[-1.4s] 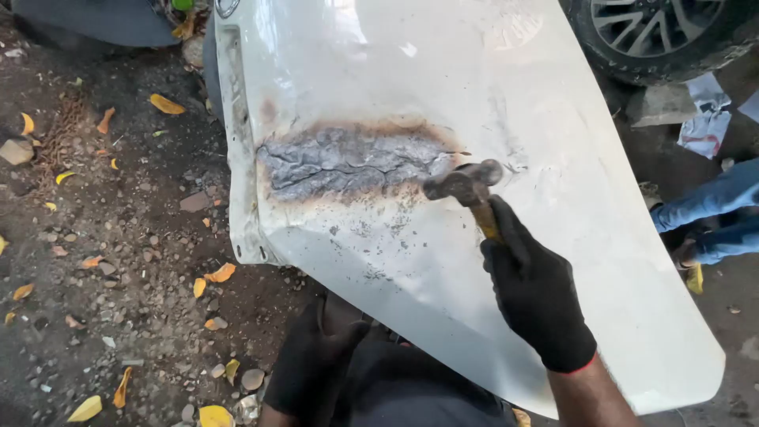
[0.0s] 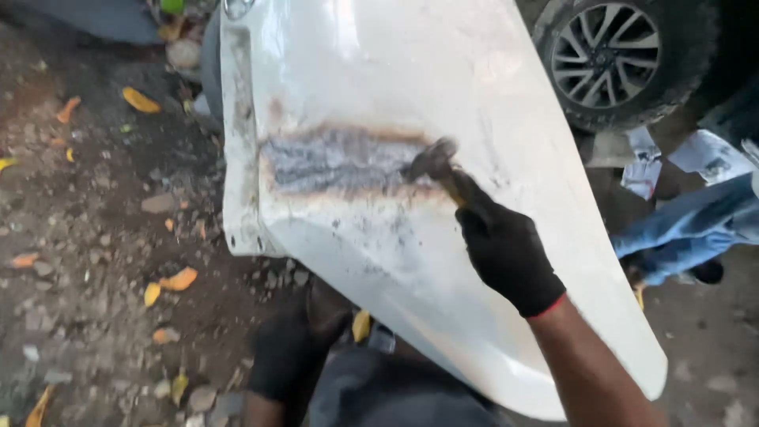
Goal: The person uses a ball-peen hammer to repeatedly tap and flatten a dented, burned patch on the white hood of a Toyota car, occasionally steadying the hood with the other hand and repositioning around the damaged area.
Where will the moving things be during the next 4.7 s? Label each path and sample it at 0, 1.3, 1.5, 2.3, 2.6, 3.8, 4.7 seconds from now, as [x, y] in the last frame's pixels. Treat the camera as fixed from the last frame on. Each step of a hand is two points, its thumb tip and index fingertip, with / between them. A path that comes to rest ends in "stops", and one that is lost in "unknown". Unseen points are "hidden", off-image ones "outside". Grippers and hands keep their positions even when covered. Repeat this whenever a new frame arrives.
ball-peen hammer with yellow handle: [455, 190] [460, 197] [441, 170] [413, 153] [402, 151] [386, 142] [415, 248]
flat dark metal bar: [328, 306] [306, 297] [307, 276] [304, 272] [303, 272] [277, 273] [291, 277]
left hand: [346, 317]/[314, 280] [325, 320]/[298, 290] [329, 285]/[315, 254] [314, 288]/[303, 263] [317, 287]/[309, 263] [289, 268]/[290, 253] [288, 307]/[289, 269]
right hand: [465, 219]/[460, 175] [464, 225]/[471, 178] [444, 200]/[453, 148] [414, 180]/[425, 129] [402, 177]/[411, 125] [392, 179]/[395, 108] [404, 268]/[428, 232]

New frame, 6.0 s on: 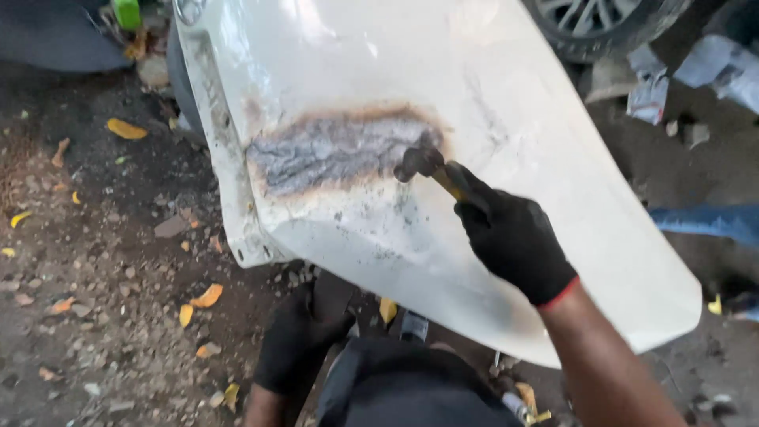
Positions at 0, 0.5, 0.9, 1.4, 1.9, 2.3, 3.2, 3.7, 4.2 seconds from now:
ball-peen hammer with yellow handle: [449, 185] [460, 214] [474, 214] [455, 202] [443, 134] [437, 134] [472, 223] [488, 230] [488, 230]
flat dark metal bar: [333, 299] [319, 300] [294, 325] [277, 313] [284, 318] [289, 317] [290, 311] [292, 334] [280, 322]
left hand: [348, 317]/[334, 294] [338, 313]/[335, 277] [301, 312]/[317, 301] [294, 286]/[313, 270] [312, 301]/[327, 274] [323, 282]/[333, 276] [314, 269]/[329, 259] [311, 270]/[320, 274] [278, 312]/[311, 291]
right hand: [461, 209]/[454, 163] [455, 239]/[473, 186] [454, 229]/[488, 189] [442, 234]/[457, 177] [438, 167]/[445, 107] [430, 155]/[434, 98] [455, 245]/[474, 217] [277, 395]/[282, 386] [256, 378]/[276, 350]

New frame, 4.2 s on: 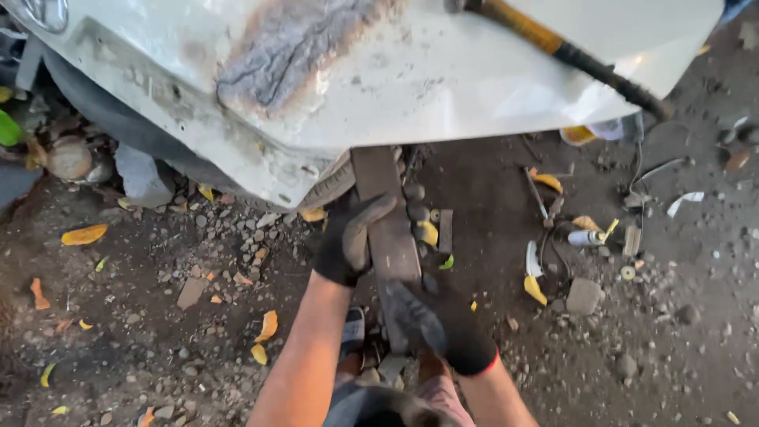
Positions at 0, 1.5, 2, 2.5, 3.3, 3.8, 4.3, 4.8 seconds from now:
flat dark metal bar: [388, 225] [352, 218] [346, 204] [337, 204] [338, 203] [347, 199] [344, 200] [342, 194]
left hand: [389, 197]/[402, 173] [358, 165]/[364, 159] [214, 189]/[275, 188] [205, 137]/[262, 120] [230, 149]/[270, 124] [238, 152]/[275, 130] [238, 147]/[282, 129] [250, 153]/[292, 152]
right hand: [395, 295]/[393, 267] [326, 259]/[368, 228] [327, 251]/[381, 217] [317, 242]/[381, 212] [316, 243]/[357, 229] [326, 237]/[369, 222] [320, 245]/[359, 227] [310, 227]/[361, 203]

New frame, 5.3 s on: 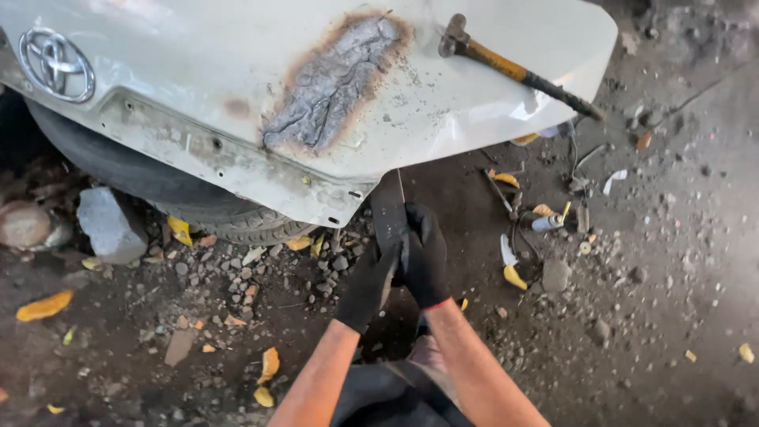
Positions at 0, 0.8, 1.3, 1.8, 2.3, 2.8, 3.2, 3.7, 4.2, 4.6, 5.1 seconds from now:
ball-peen hammer with yellow handle: [498, 63] [498, 63] [481, 72] [444, 10] outside outside outside [421, 6] outside [408, 22] [397, 7]
flat dark metal bar: [389, 211] [399, 226] [383, 241] [389, 245] [394, 240] [394, 245] [400, 249] [407, 254] [393, 257] [413, 266] [408, 248]
left hand: [389, 265]/[396, 244] [429, 248]/[382, 234] [402, 257]/[348, 236] [402, 249]/[373, 254] [409, 245]/[389, 254] [408, 250]/[392, 260] [413, 251]/[396, 263] [414, 257]/[395, 268] [417, 259]/[395, 273] [436, 269]/[405, 284] [435, 266]/[404, 268]
right hand: [409, 232]/[409, 209] [520, 116]/[513, 90] [486, 85]/[489, 54] [454, 25]/[449, 26] outside outside outside [429, 8]/outside outside [418, 25]/[401, 10] [410, 19]/[393, 8]

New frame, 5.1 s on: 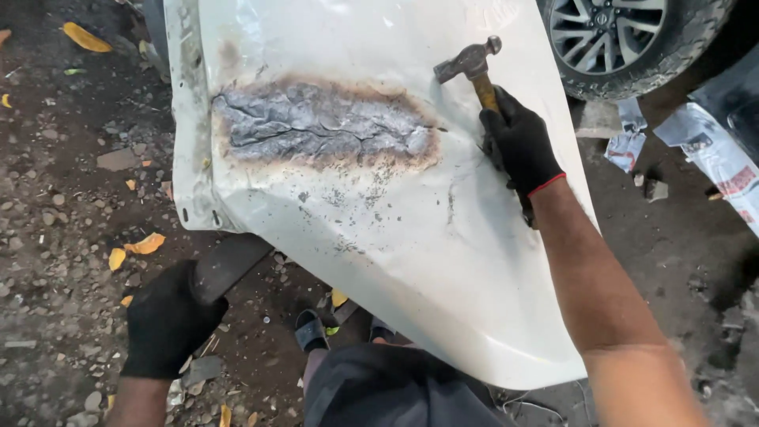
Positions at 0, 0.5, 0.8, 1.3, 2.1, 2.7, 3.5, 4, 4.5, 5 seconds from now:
ball-peen hammer with yellow handle: [486, 95] [476, 106] [490, 91] [477, 87] [499, 122] [469, 129] [489, 136] [490, 146] [491, 121] [513, 140]
left hand: [221, 307]/[196, 272] [213, 268]/[199, 257] [220, 276]/[204, 263] [224, 277]/[205, 273] [226, 283]/[206, 275] [225, 287]/[206, 280] [210, 316]/[181, 288] [209, 275]/[194, 248] [227, 259]/[205, 244] [233, 261]/[213, 249]
right hand: [483, 116]/[487, 93] [478, 127]/[484, 90] [492, 111]/[502, 72] [482, 116]/[487, 85] [501, 144]/[507, 110] [481, 163]/[481, 131] [487, 153]/[487, 133] [486, 163]/[489, 142] [487, 153]/[502, 104] [497, 167]/[516, 123]

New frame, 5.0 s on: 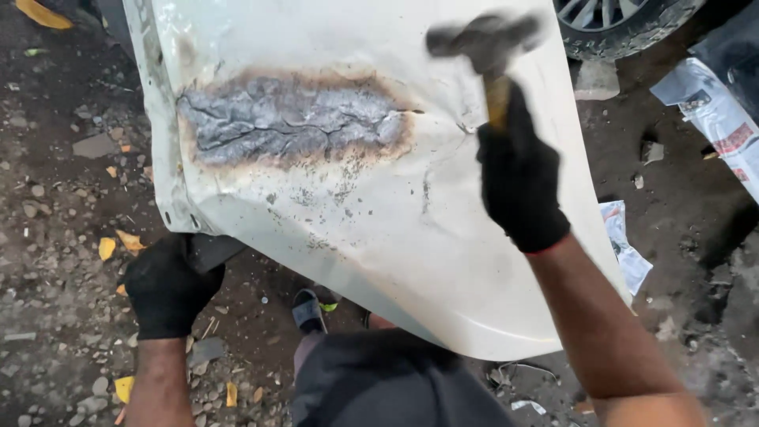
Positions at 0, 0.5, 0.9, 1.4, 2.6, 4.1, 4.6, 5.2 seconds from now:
ball-peen hammer with yellow handle: [497, 104] [451, 106] [451, 102] [490, 92] [436, 93] [469, 90] [443, 81] [446, 63]
flat dark metal bar: [215, 250] [218, 242] [219, 249] [218, 246] [195, 228] [186, 231] stops
left hand: [218, 251]/[195, 241] [221, 265]/[193, 244] [219, 263]/[192, 246] [227, 276]/[195, 256] [209, 247]/[177, 235] [197, 251]/[167, 235] [195, 264]/[164, 239] [182, 253]/[165, 228]
right hand: [480, 135]/[500, 84] [460, 145]/[463, 103] [460, 126]/[461, 84] [480, 129]/[493, 82] [447, 134]/[447, 94] [465, 129]/[477, 94] [444, 101]/[456, 72] [444, 81]/[450, 69]

